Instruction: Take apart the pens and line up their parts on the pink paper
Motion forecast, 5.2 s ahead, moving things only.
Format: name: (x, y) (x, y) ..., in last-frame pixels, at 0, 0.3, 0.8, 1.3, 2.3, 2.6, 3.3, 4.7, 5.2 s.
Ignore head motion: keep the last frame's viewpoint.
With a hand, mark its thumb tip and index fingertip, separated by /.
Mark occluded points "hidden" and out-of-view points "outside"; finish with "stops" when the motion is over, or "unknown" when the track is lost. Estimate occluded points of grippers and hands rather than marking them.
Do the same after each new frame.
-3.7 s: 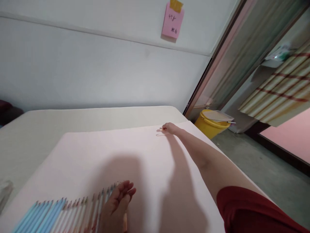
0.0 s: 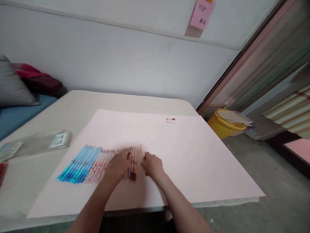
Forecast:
peach pen with brown end: (142, 154) (138, 158) (135, 153) (136, 153) (136, 154) (137, 153) (134, 156) stops
left hand: (132, 155)/(132, 157) (132, 147)/(133, 146) (134, 148)/(134, 146) (133, 148)/(134, 144) (134, 148)/(134, 146) (134, 148)/(135, 145) (129, 146)/(126, 148) (132, 148)/(130, 149) (130, 148)/(132, 149)
right hand: (146, 162)/(145, 160) (141, 160)/(138, 159) (139, 154)/(136, 162) (139, 154)/(136, 163) (139, 156)/(137, 163) (141, 154)/(137, 163) (138, 158)/(133, 160) (139, 159)/(136, 164) (140, 161)/(138, 165)

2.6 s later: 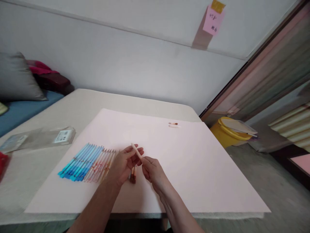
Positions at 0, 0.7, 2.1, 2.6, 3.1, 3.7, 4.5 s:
peach pen with brown end: (139, 155) (136, 157) (138, 161) (137, 159) (135, 159) (137, 159) (141, 159)
left hand: (137, 150)/(137, 146) (131, 147)/(129, 149) (135, 149)/(133, 150) (132, 149)/(134, 150) (120, 145)/(120, 145) (124, 149)/(124, 147) (140, 158)/(139, 155)
right hand: (144, 156)/(139, 165) (140, 160)/(135, 161) (141, 161)/(138, 166) (141, 163)/(140, 168) (142, 164)/(140, 170) (142, 164)/(140, 169) (145, 163)/(145, 171)

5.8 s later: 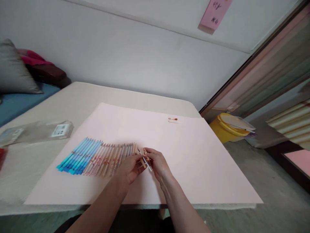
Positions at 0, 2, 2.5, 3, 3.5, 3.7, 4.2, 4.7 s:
peach pen with brown end: (146, 160) (173, 125) (173, 122) stops
left hand: (145, 156)/(143, 154) (147, 155)/(146, 152) (148, 154)/(147, 151) (148, 154)/(147, 151) (142, 149)/(142, 146) (131, 143)/(131, 140) (110, 137)/(109, 135) (129, 146)/(130, 147)
right hand: (146, 154)/(142, 150) (175, 127)/(172, 127) (175, 122)/(173, 122) (176, 122)/(174, 122) (184, 128)/(179, 124) (182, 140)/(178, 137) (153, 149)/(150, 148) (149, 159)/(147, 159)

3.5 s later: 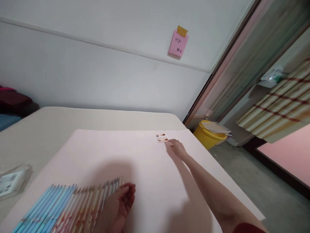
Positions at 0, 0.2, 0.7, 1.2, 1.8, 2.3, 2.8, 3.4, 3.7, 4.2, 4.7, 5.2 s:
peach pen with brown end: (123, 181) (123, 181) (123, 181) (123, 181) (123, 181) (125, 200) (129, 191) (130, 188) (131, 192) (129, 193) stops
left hand: (129, 188)/(128, 184) (114, 184)/(114, 179) (82, 185)/(82, 182) (111, 191)/(112, 191) (127, 204)/(124, 202) (127, 196)/(124, 198) (126, 202)/(126, 203) (130, 183)/(130, 186) (124, 178)/(126, 173) (125, 180)/(125, 180) (127, 185)/(128, 179) (125, 184)/(124, 181)
right hand: (173, 146)/(168, 142) (173, 161)/(169, 158) (142, 186)/(139, 185) (139, 200)/(137, 200) (147, 199)/(146, 197) (146, 191)/(144, 192) (145, 190)/(143, 191) (136, 189)/(132, 199) (137, 193)/(133, 203) (133, 197)/(132, 210) stops

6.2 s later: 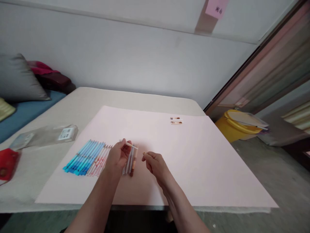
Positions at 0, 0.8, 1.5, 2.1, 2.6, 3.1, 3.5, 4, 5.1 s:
peach pen with brown end: (139, 150) (149, 150) (147, 152) (148, 156) (147, 156) (145, 154) (149, 152) (155, 149) (176, 126)
left hand: (127, 140)/(125, 141) (127, 143)/(125, 144) (144, 149)/(144, 149) (146, 153)/(144, 152) (152, 157)/(150, 155) (153, 155)/(151, 155) (151, 157)/(150, 154) (146, 153)/(144, 151) (145, 149)/(144, 147)
right hand: (145, 153)/(144, 160) (159, 153)/(158, 152) (154, 155)/(152, 154) (155, 148)/(153, 152) (152, 161)/(145, 156) (151, 161)/(146, 156) (153, 158)/(147, 153) (159, 154)/(154, 149) (181, 128)/(177, 125)

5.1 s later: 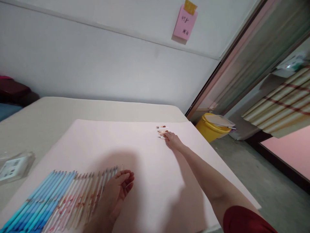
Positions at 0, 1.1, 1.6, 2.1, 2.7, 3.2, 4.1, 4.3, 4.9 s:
peach pen with brown end: (104, 208) (104, 208) (104, 208) (104, 208) (143, 215) outside outside outside outside
left hand: (130, 175)/(129, 172) (122, 173)/(121, 169) (93, 171)/(93, 168) (118, 181)/(118, 181) (130, 183)/(128, 191) (125, 176)/(126, 175) (124, 178)/(125, 172) (124, 179)/(124, 176) (124, 177)/(125, 173)
right hand: (167, 138)/(164, 136) (170, 162)/(168, 165) (140, 186)/(138, 184) (143, 191)/(140, 189) (143, 184)/(138, 181) (136, 187)/(131, 188) (130, 189)/(129, 200) (129, 191)/(128, 200) (132, 189)/(130, 198)

